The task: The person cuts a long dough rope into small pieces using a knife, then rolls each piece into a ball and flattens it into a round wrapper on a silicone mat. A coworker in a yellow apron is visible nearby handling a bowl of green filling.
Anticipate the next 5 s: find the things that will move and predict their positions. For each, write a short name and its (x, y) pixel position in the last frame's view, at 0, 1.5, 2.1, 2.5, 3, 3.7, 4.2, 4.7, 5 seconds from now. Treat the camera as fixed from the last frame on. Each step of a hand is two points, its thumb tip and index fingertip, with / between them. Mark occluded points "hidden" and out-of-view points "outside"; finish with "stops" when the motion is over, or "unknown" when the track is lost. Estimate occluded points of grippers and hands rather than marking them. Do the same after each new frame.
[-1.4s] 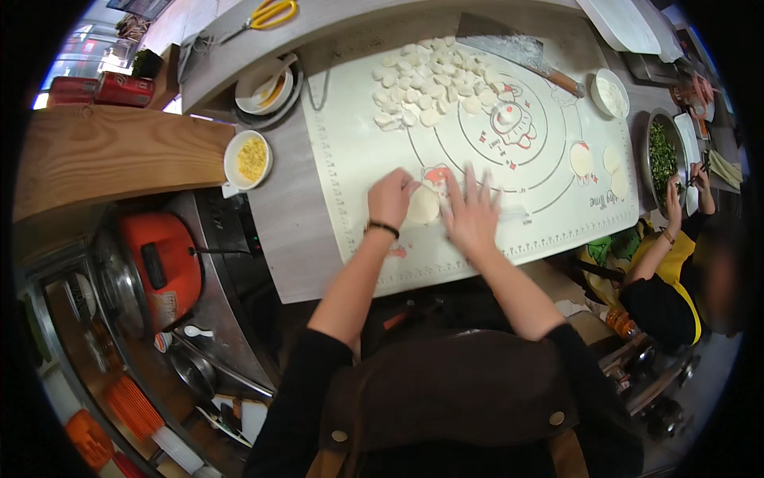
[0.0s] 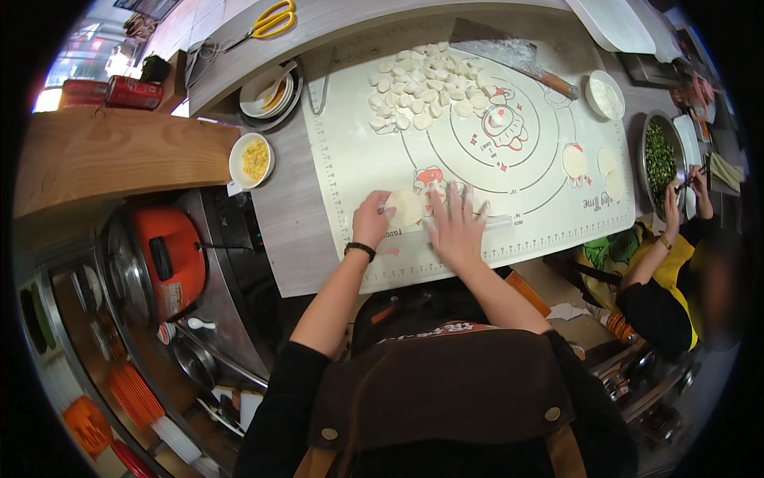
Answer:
translucent rolling pin: (463, 223) (501, 234) (503, 220) (502, 224) (500, 208) (485, 232) (490, 204) (488, 195) (485, 204)
round dough wrapper: (405, 209) (580, 179) stops
round dough wrapper: hidden hidden (452, 212) (451, 215) (456, 206) (446, 212) (443, 196) (441, 192) (434, 191)
left hand: (395, 202)/(389, 197) (460, 162)/(459, 136) (460, 213)/(459, 207) (456, 209)/(456, 205) (458, 201)/(454, 199) (444, 196)/(440, 195) (446, 190)/(440, 184) (443, 180)/(435, 176) (435, 186)/(429, 179)
right hand: (427, 223)/(436, 190) (490, 245)/(494, 228) (474, 208)/(486, 177) (481, 206)/(494, 179) (474, 173)/(488, 145) (469, 212)/(480, 184) (462, 170)/(472, 141) (448, 159)/(460, 129) (448, 161)/(459, 132)

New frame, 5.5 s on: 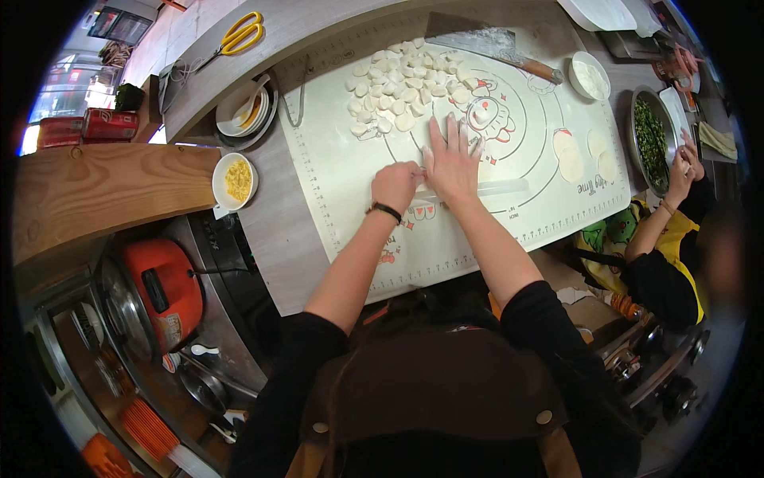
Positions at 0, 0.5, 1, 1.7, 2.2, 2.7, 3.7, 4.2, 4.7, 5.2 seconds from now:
translucent rolling pin: (473, 191) (466, 212) (457, 222) (474, 217) (472, 214) (478, 190) (477, 215) (470, 199) (467, 186) (461, 195)
round dough wrapper: (421, 190) (405, 200) (391, 193) (579, 136) stops
round dough wrapper: hidden hidden hidden hidden (458, 109) (444, 179) (440, 201) (436, 189) (434, 188) (420, 188)
left hand: (423, 179)/(415, 175) (405, 178)/(400, 177) (375, 181)/(377, 178) (456, 141)/(458, 117) (454, 132)/(450, 120) (441, 185)/(437, 183) (437, 186)/(432, 187) (437, 184)/(432, 178) (433, 178)/(428, 176) (422, 171)/(414, 167)
right hand: (426, 161)/(433, 128) (424, 198)/(432, 165) (429, 237)/(429, 210) (462, 229)/(464, 208) (465, 228)/(469, 207) (452, 176)/(454, 144) (458, 197)/(464, 165) (447, 170)/(458, 139) (432, 148)/(444, 116) (427, 165)/(436, 134)

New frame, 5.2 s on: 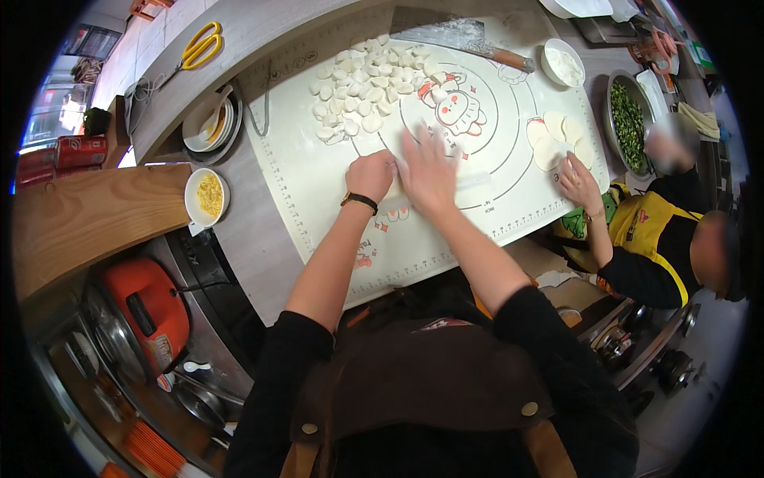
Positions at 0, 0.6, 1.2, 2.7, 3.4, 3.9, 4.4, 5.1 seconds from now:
translucent rolling pin: (437, 191) (437, 201) (430, 206) (462, 218) (457, 215) (453, 200) (449, 188) (448, 219)
round dough wrapper: (395, 185) (390, 191) (382, 194) (543, 139) stops
small dough piece: hidden hidden hidden (424, 73) (417, 202) (415, 199) (414, 203) (395, 208)
left hand: (396, 169)/(388, 164) (390, 183)/(385, 177) (380, 172)/(371, 171) (428, 69)/(421, 63) (410, 198)/(407, 196) (409, 198)/(407, 194) (411, 191)/(404, 186) (388, 200)/(381, 199)
right hand: (400, 162)/(408, 130) (403, 176)/(410, 144) (397, 193)/(403, 160) (461, 222)/(459, 204) (440, 192)/(444, 161) (425, 173)/(429, 142) (410, 153)/(414, 122) (421, 205)/(424, 174)

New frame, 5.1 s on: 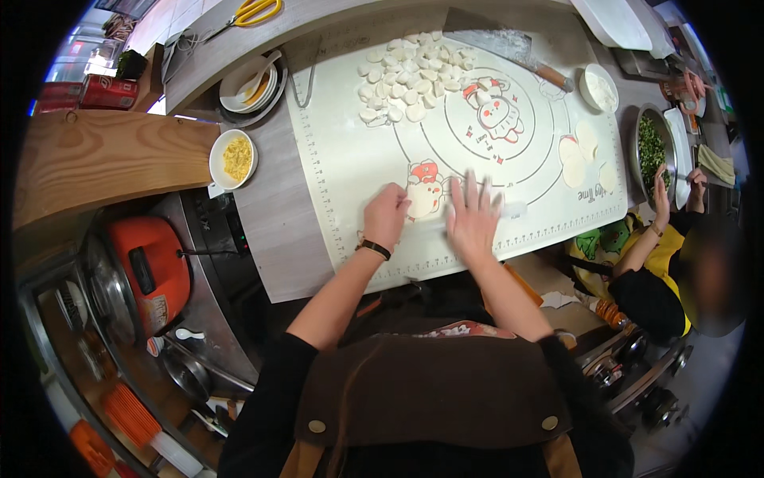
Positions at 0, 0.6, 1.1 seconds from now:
translucent rolling pin: (472, 219) (465, 189) (458, 191)
small dough piece: (421, 201) (416, 192) (402, 194)
right hand: (447, 201)/(454, 172) (425, 158)/(435, 127) (414, 169)/(424, 135)

